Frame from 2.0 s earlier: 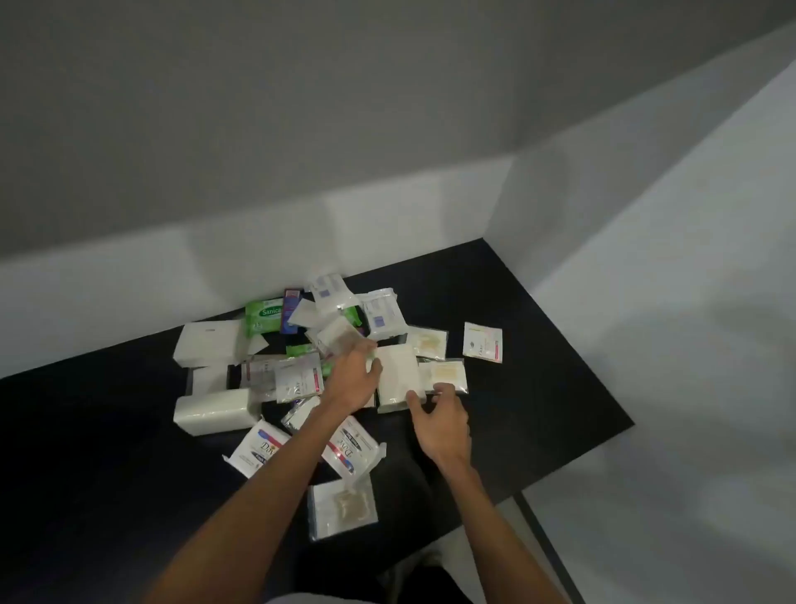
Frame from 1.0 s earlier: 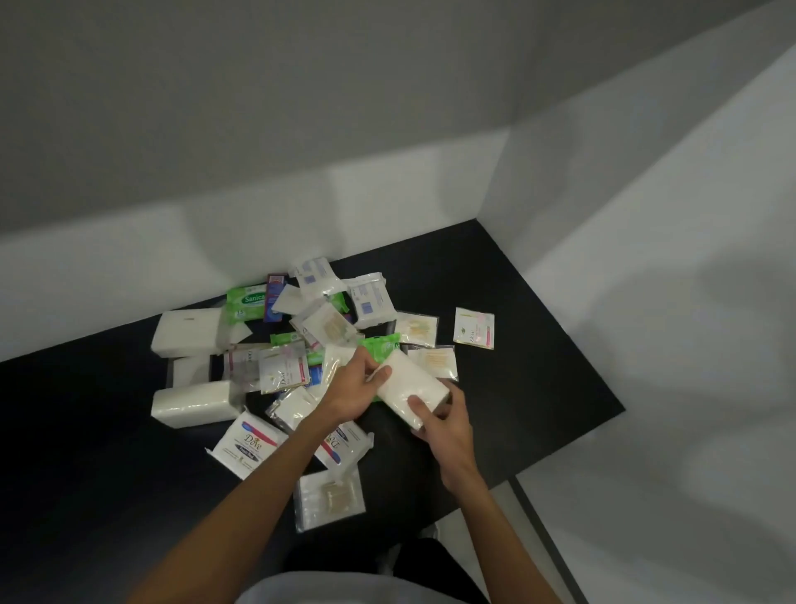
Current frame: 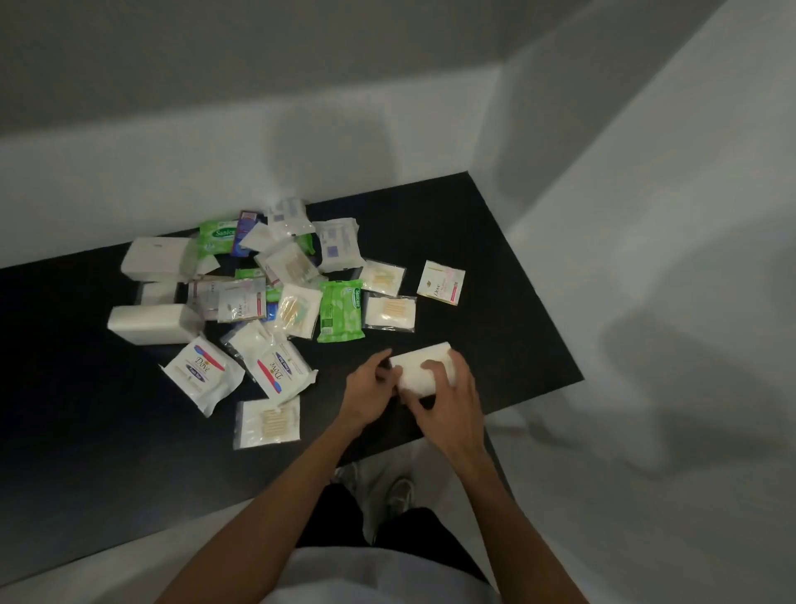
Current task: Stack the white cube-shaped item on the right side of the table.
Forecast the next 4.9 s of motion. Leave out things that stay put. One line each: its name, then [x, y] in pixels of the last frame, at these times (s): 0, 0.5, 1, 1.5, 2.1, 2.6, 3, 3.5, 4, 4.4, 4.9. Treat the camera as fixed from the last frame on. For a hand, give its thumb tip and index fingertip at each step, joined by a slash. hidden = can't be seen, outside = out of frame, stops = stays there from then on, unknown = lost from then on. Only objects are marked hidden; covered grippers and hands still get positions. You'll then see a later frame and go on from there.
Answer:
white tissue pack: [423, 370] [452, 361] stops
white Dove wipes pack: [280, 369] [280, 369] [280, 369] [280, 369] [270, 366] [282, 371] [330, 383] [367, 381] [364, 380] [359, 384] [351, 383]
left hand: [399, 369]/[390, 351] [396, 392]/[401, 369] [351, 388]/[359, 369] [228, 373]/[234, 356] [209, 387]/[216, 363] [256, 375]/[263, 366] [329, 404]/[328, 371] [366, 408]/[364, 367] [362, 411]/[362, 363] [346, 415]/[355, 368] [336, 409]/[356, 363]
right hand: [405, 393]/[425, 365] [440, 383]/[457, 359] [423, 378]/[444, 353] [280, 389]/[305, 361] [255, 387]/[306, 344] [292, 370]/[311, 370] [350, 384]/[389, 386] [380, 387]/[404, 386] [374, 386]/[399, 366] [369, 394]/[398, 368] [370, 392]/[397, 366]

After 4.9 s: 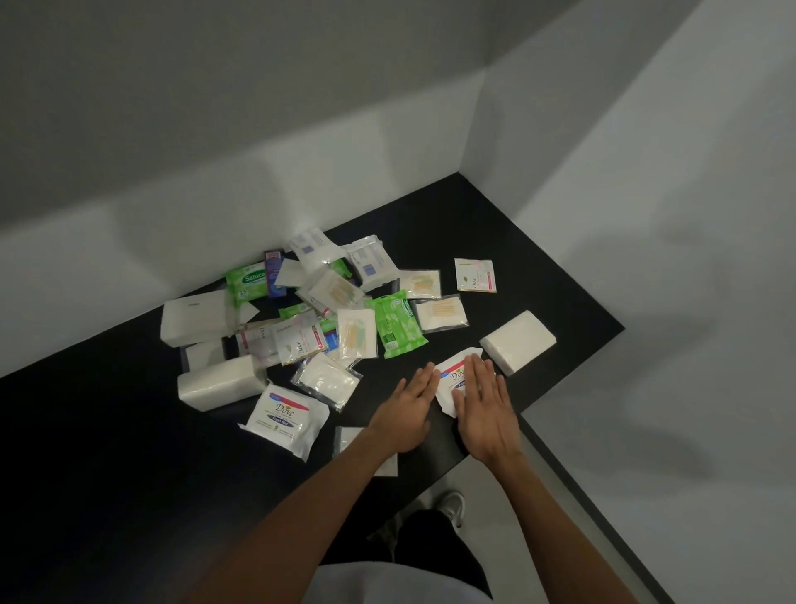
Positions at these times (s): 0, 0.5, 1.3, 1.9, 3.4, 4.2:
green Sanicare wipes pack: [398, 324] [398, 324] [399, 331] [397, 349] [393, 414] [381, 423]
clear bag of cotton swabs: [366, 451] [378, 452] [340, 400] hidden [314, 397] [314, 397]
left hand: [428, 416]/[435, 367] [394, 438]/[401, 406] [351, 408]/[367, 381] [345, 348]/[354, 349] [392, 446]/[381, 397] [376, 435]/[368, 396]
right hand: [460, 389]/[474, 359] [432, 372]/[434, 354] [387, 363]/[395, 332] [437, 332]/[403, 343] [405, 415]/[416, 396] [391, 426]/[390, 402]

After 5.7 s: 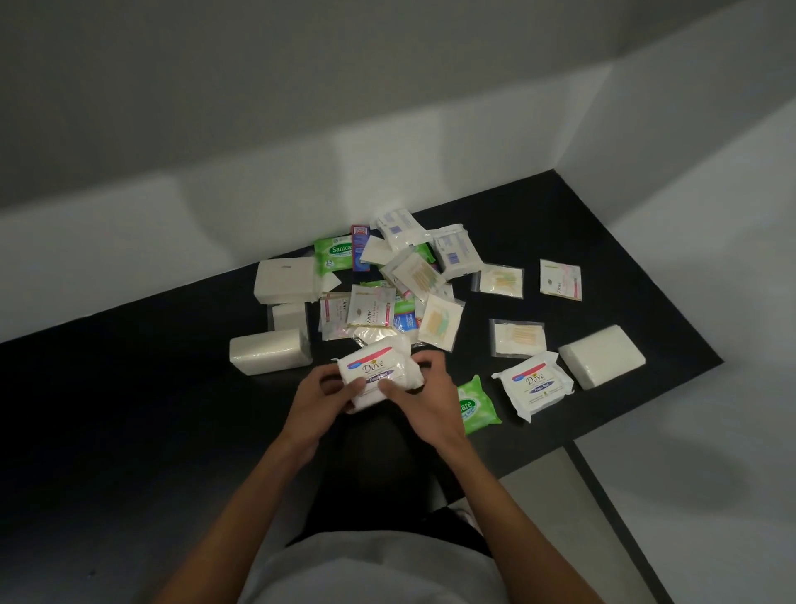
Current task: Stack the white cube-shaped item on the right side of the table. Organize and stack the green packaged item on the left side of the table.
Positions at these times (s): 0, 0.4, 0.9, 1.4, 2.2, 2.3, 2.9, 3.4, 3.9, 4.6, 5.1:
white Dove wipes pack: [378, 375] [477, 375] [540, 375] [533, 378] [537, 383] [538, 383] [531, 388] stops
clear bag of cotton swabs: [517, 338] [517, 338] [517, 338] [517, 338] [517, 338] [517, 338] [530, 336] [516, 334] [528, 318] [551, 309] [563, 314]
clear bag of cotton swabs: [500, 280] [500, 280] [500, 280] [500, 280] [500, 280] [500, 280] [500, 280] [500, 280] [510, 281] [522, 269] [544, 284]
left hand: [363, 383]/[349, 367] [470, 390]/[454, 367] [527, 380]/[515, 372] [527, 378]/[514, 369] [540, 408]/[533, 367] [543, 406]/[535, 366] [512, 315]/[514, 306] [504, 332]/[505, 303] [508, 278]/[516, 255] [530, 268]/[524, 260] [554, 291]/[544, 264]
right hand: [381, 384]/[412, 362] [487, 388]/[508, 368] [554, 386]/[569, 357] [556, 379]/[567, 356] [548, 400]/[558, 368] [549, 399]/[559, 366] [570, 319]/[569, 312] [526, 327]/[529, 312] [541, 313]/[533, 297] [556, 297]/[558, 290] [561, 272]/[562, 250]

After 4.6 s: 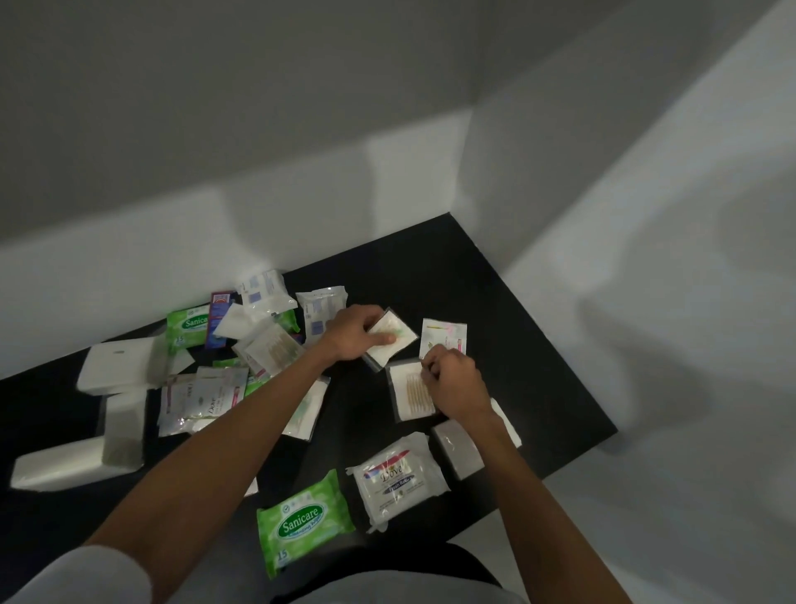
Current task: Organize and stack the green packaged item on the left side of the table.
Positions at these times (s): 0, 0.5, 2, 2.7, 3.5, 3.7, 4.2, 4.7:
clear bag of cotton swabs: [389, 338] [393, 365] [410, 389] [410, 388] [409, 388] [409, 388] hidden hidden
clear bag of colored cotton swabs: [306, 408] [306, 408] [306, 408] [307, 397] [300, 410] [306, 406] [334, 372] [400, 373]
left hand: [393, 338]/[389, 328] [400, 374]/[396, 340] [405, 404]/[397, 374] [305, 397]/[301, 383] [289, 430]/[266, 407] [298, 425]/[282, 408] [341, 387]/[332, 370] [391, 391]/[379, 374]
right hand: [423, 370]/[428, 361] [407, 352]/[406, 327] [432, 383]/[421, 372] [384, 377]/[380, 367] [303, 411]/[317, 375] [308, 403]/[321, 384] [340, 380]/[353, 351] [417, 386]/[422, 368]

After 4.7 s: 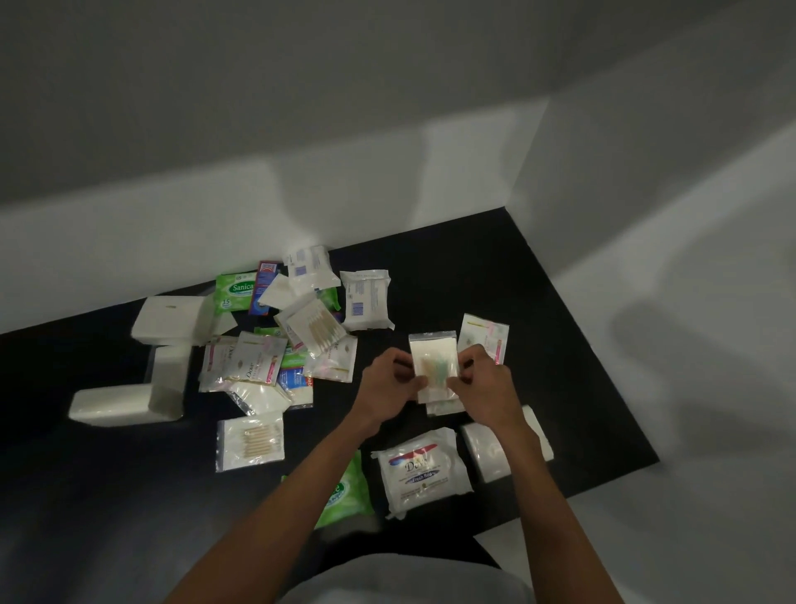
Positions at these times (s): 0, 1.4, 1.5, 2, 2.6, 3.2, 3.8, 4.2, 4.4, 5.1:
clear bag of colored cotton swabs: [435, 366] [451, 383] stops
white and pink Dove sachet: [484, 339] [480, 337] [482, 341] [496, 314] [387, 376] [387, 402] [385, 404] [391, 403] stops
left hand: [424, 382]/[414, 363] [440, 400]/[434, 367] [443, 399]/[435, 366] [436, 370]/[425, 356] [377, 378]/[365, 376] [380, 406]/[373, 385] [378, 418]/[377, 386] [336, 358]/[334, 348] [298, 328]/[290, 321] [311, 332]/[298, 317]
right hand: [451, 381]/[459, 364] [482, 354]/[491, 310] [483, 356]/[497, 319] [505, 318]/[514, 302] [409, 369]/[414, 343] [399, 402]/[393, 374] [403, 404]/[393, 367] [388, 380]/[386, 361] [362, 351]/[364, 341] [326, 338]/[336, 312]

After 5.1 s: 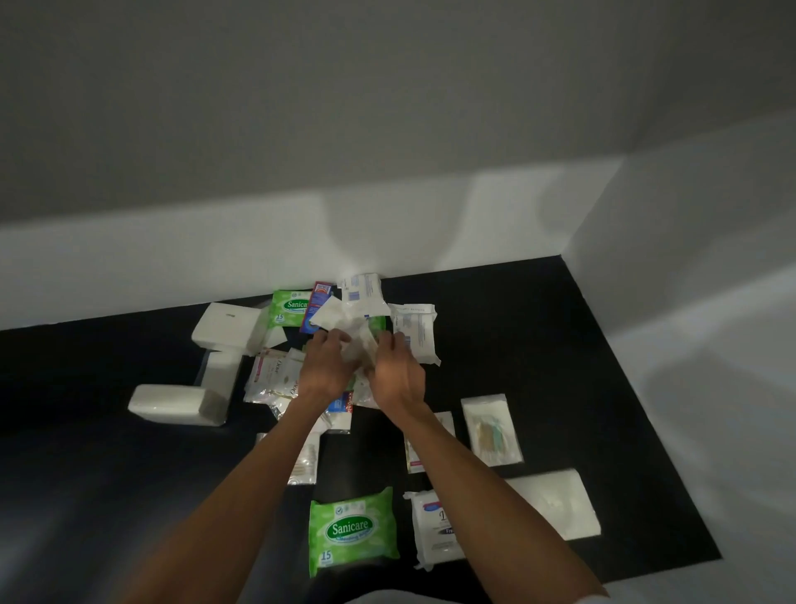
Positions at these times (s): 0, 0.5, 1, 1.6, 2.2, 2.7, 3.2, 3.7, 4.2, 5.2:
clear bag of cotton swabs: [359, 345] [407, 370] [492, 424] [499, 433] [496, 448] stops
white Dove wipes pack: [414, 333] [414, 333] [414, 333] [414, 333] [414, 333] [417, 330] [432, 334] [430, 362] [454, 414] [457, 521]
left hand: [359, 358]/[348, 342] [400, 367]/[386, 356] [472, 419]/[463, 403] [477, 434]/[466, 385] [438, 355]/[417, 321] [445, 358]/[414, 301] [423, 322]/[431, 324] [426, 372]/[429, 357] [444, 406]/[455, 401] [441, 515]/[420, 476]
right hand: [372, 366]/[385, 342] [421, 372]/[421, 371] [504, 425]/[512, 417] [510, 434]/[520, 419] [487, 392]/[491, 381] [459, 386]/[467, 371] [460, 388]/[466, 372] [471, 378]/[473, 368] [508, 392]/[494, 382] [467, 523]/[488, 490]

